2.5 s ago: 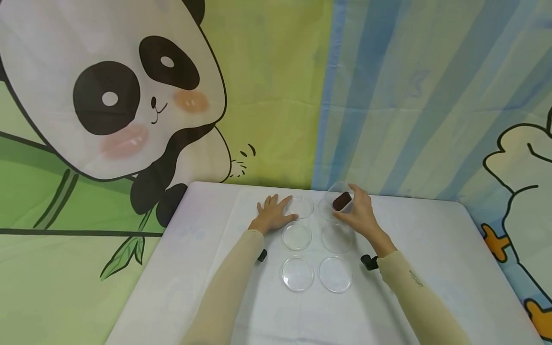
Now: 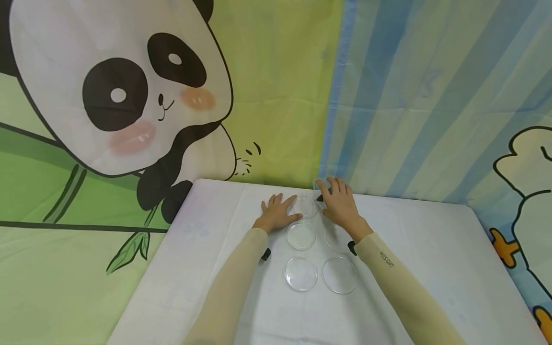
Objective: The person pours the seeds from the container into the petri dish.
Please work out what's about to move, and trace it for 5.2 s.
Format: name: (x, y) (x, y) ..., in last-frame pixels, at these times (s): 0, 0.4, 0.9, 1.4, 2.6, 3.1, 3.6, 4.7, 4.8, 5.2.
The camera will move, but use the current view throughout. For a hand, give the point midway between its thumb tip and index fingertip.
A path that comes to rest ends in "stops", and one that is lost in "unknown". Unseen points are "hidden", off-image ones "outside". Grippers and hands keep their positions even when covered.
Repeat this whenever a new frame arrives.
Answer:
clear plastic seed container: (324, 195) (323, 195) (322, 195) (322, 194) (321, 194) (322, 195) (322, 196) (374, 210) (380, 212) (406, 219)
right hand: (319, 196) (318, 197) (316, 197) (315, 197) (315, 197) (314, 197) (317, 196) (379, 210) (386, 213) (413, 217)

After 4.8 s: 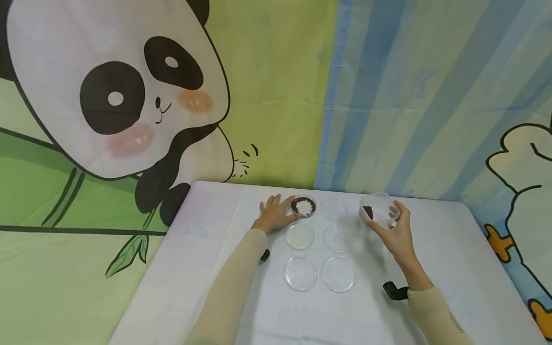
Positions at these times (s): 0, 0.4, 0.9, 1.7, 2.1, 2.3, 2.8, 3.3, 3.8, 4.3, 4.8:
clear plastic seed container: (377, 210) (402, 217) (416, 228) stops
right hand: (383, 210) (409, 215) (427, 221) (429, 226) (428, 221) (424, 215) (398, 207) (367, 204) (349, 205) (342, 209) (339, 210)

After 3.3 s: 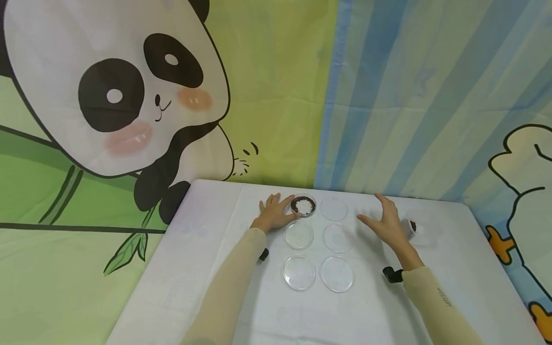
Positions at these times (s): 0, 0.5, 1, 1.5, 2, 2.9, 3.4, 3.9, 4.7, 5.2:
clear petri dish lid: (335, 209) (335, 209) (335, 209) (335, 209) (334, 208) (333, 208) (331, 205) (327, 202) (312, 200) (306, 199)
right hand: (367, 204) (349, 205) (342, 209) (339, 210) (339, 210) (334, 210) (332, 206) (325, 202) (308, 198) (302, 197)

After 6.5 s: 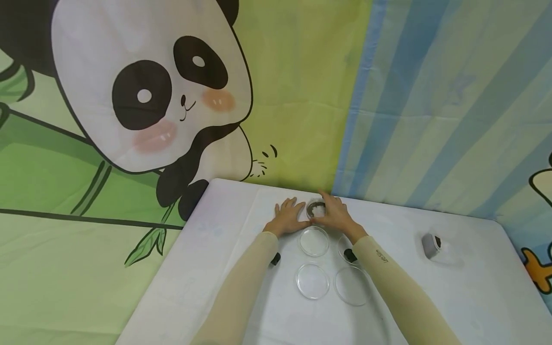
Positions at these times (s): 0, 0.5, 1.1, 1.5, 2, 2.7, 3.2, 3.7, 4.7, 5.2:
clear plastic seed container: (441, 247) (441, 247) (441, 247) (441, 247) (441, 247) (441, 247) (445, 247) (443, 246) (397, 232) (367, 230)
left hand: (306, 213) (304, 213) (305, 218) (302, 235) (300, 244) (303, 240) stops
right hand: (313, 205) (314, 205) (334, 207) (352, 230) (374, 245) (449, 243) (462, 250) (454, 246) (401, 234) (370, 234)

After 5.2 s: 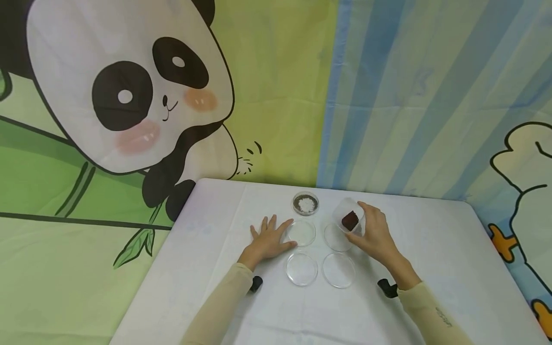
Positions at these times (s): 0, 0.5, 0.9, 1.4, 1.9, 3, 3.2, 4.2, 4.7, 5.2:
clear plastic seed container: (349, 218) (333, 220) (328, 221) (324, 221) stops
right hand: (352, 220) (330, 223) (324, 222) (319, 222) (317, 222) stops

